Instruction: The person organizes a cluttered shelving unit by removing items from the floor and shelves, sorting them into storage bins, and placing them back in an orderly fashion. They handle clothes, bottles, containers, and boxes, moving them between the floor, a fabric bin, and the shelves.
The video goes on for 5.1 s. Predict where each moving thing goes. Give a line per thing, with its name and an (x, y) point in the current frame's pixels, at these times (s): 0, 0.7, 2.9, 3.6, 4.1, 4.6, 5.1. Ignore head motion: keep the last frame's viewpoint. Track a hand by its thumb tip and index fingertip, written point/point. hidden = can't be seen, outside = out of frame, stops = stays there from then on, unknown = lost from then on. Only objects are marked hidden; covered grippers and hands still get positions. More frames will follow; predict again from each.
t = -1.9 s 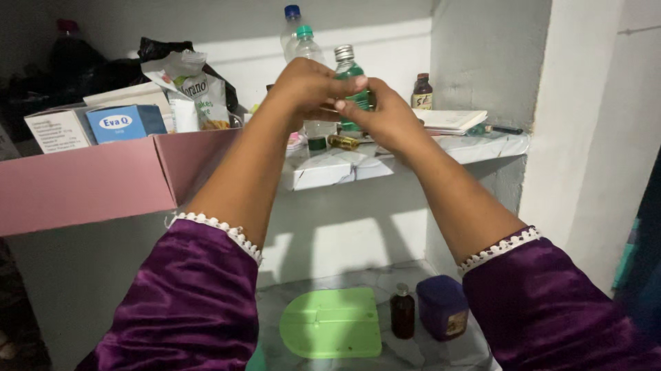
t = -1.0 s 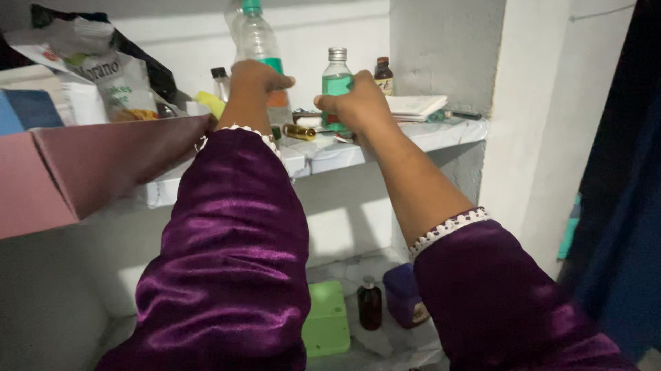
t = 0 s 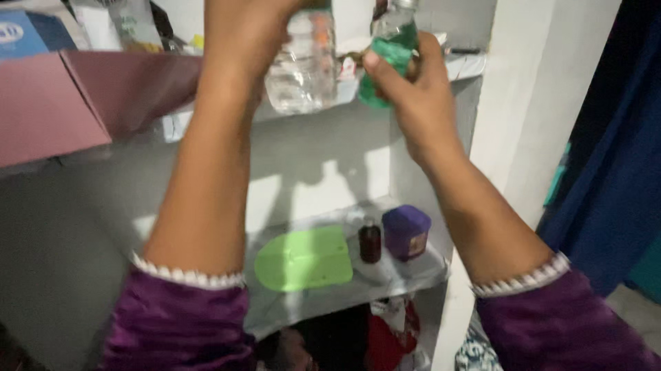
small bottle of green liquid: (390, 56) (427, 249) (356, 244) stops
clear water bottle with green cap and label: (302, 41) (328, 247) (311, 228) stops
folded white paper: (394, 42) (394, 42) (394, 42) (376, 37) (373, 19) outside outside
large metal scissors: hidden hidden hidden (354, 62) (354, 62) (354, 62) (332, 65)
left hand: outside (354, 265)/(325, 246) unknown
right hand: (373, 59)/(391, 38) (411, 260)/(427, 236) (409, 4)/outside (392, 63)/(402, 48) (414, 25)/(418, 27) outside (330, 72)/(338, 61)

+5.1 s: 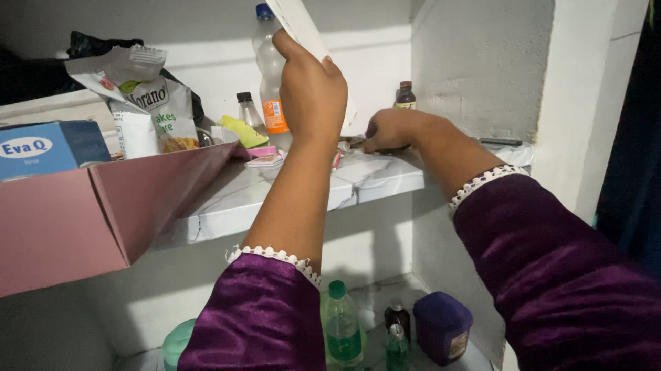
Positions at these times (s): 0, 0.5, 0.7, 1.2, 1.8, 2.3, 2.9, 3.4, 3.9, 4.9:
folded white paper: (305, 36) (338, 82) (355, 106) (414, 188) outside outside outside outside outside outside
large metal scissors: (370, 145) (388, 128) (425, 108) (492, 189) (414, 343) outside outside outside stops
teal plastic flip-top bottle: (179, 347) (179, 347) (179, 347) (179, 347) (179, 347) (179, 347) (179, 347) (179, 347) outside (193, 359)
left hand: (325, 61)/(283, 36) (323, 60)/(288, 43) (327, 54)/(301, 51) (415, 156)/(369, 111) outside/(331, 362) outside outside outside outside outside
right hand: (367, 153)/(375, 139) (394, 134)/(418, 132) (418, 107)/(431, 123) (478, 184)/(475, 196) outside outside outside outside outside outside

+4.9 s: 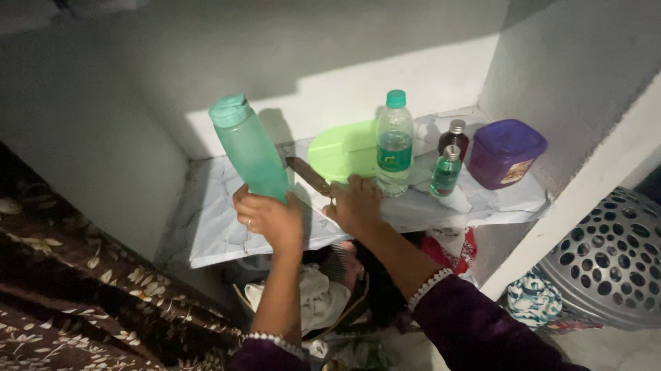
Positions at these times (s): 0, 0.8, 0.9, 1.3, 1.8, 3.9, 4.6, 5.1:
large metal scissors: (320, 183) (321, 204) stops
teal plastic flip-top bottle: (251, 153) (203, 125) stops
small red and white tube: hidden hidden hidden hidden hidden hidden (222, 186) (198, 174)
small white packet: hidden hidden hidden hidden outside hidden (284, 196) hidden

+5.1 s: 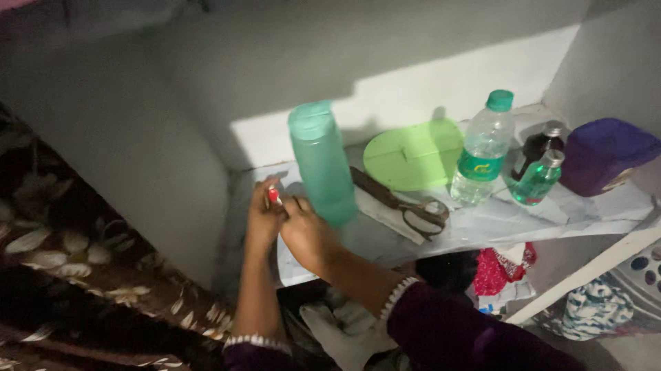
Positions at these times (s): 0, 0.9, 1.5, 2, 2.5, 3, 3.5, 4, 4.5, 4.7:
small gold tube: (300, 206) (287, 197) (271, 195) stops
small red and white tube: (274, 195) (283, 201) (289, 205) stops
left hand: (279, 206)/(275, 180) (289, 200)/(297, 190) unknown
right hand: (292, 227)/(287, 215) (328, 242)/(316, 212) outside outside outside outside outside outside unknown

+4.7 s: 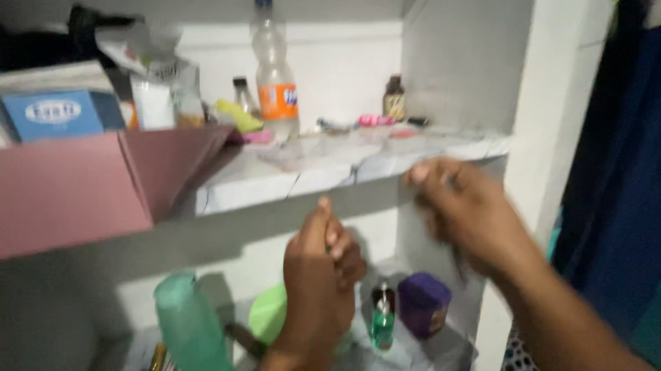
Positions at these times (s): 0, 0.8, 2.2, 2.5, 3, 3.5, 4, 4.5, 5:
dark pen: (458, 253) outside hidden hidden outside stops
pink lip balm tube: (376, 121) (376, 121) (376, 121) (376, 121) (376, 121) (376, 121) (376, 121) (376, 121) (399, 115)
small black tube: (417, 122) (417, 122) (417, 122) (417, 122) (417, 122) (417, 122) (417, 122) (417, 122) (432, 120)
left hand: (320, 206)/(329, 239) outside outside/(121, 358) outside/(108, 349) outside/(213, 286) (427, 115)/(423, 90) (389, 58)/(390, 62) (390, 91)/(384, 89) (390, 108)/(382, 104)
right hand: (421, 178)/(415, 188) outside outside/(134, 353) outside/(107, 350) (233, 350)/(223, 302) (502, 126)/(462, 88) (465, 99)/(441, 85) (454, 124)/(439, 103) (451, 122)/(436, 109)

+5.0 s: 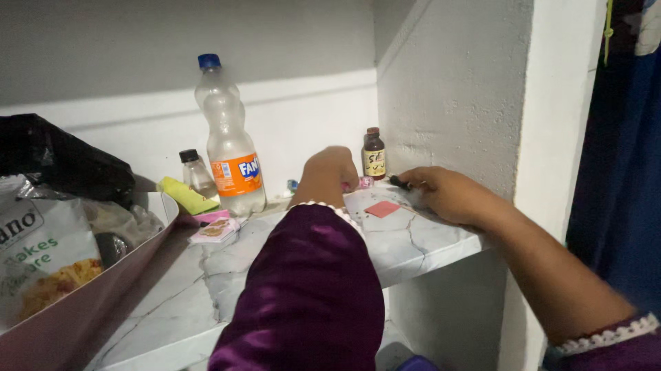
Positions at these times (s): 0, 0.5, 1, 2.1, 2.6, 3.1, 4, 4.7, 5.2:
pink lip balm tube: (359, 183) (324, 135) hidden (308, 138) (299, 183) hidden outside outside outside
silver and blue foil sachets: (292, 185) (292, 185) (292, 185) (321, 150) (346, 125) hidden outside outside outside
brown medicine bottle with yellow label: (374, 155) (374, 155) (374, 166) (372, 148) (391, 130) (479, 358) outside outside outside
small black tube: (401, 182) hidden hidden hidden hidden hidden hidden hidden outside
left hand: (349, 173)/(340, 166) (323, 121)/(318, 133) (318, 150)/(318, 159) (322, 150)/(307, 148) (341, 93)/(330, 96) (332, 315)/(290, 318) outside outside outside
right hand: (421, 200)/(403, 179) (397, 188)/(394, 183) (377, 170)/(370, 164) (371, 137)/(368, 131) (390, 113)/(382, 96) (500, 286)/(489, 273) outside outside outside

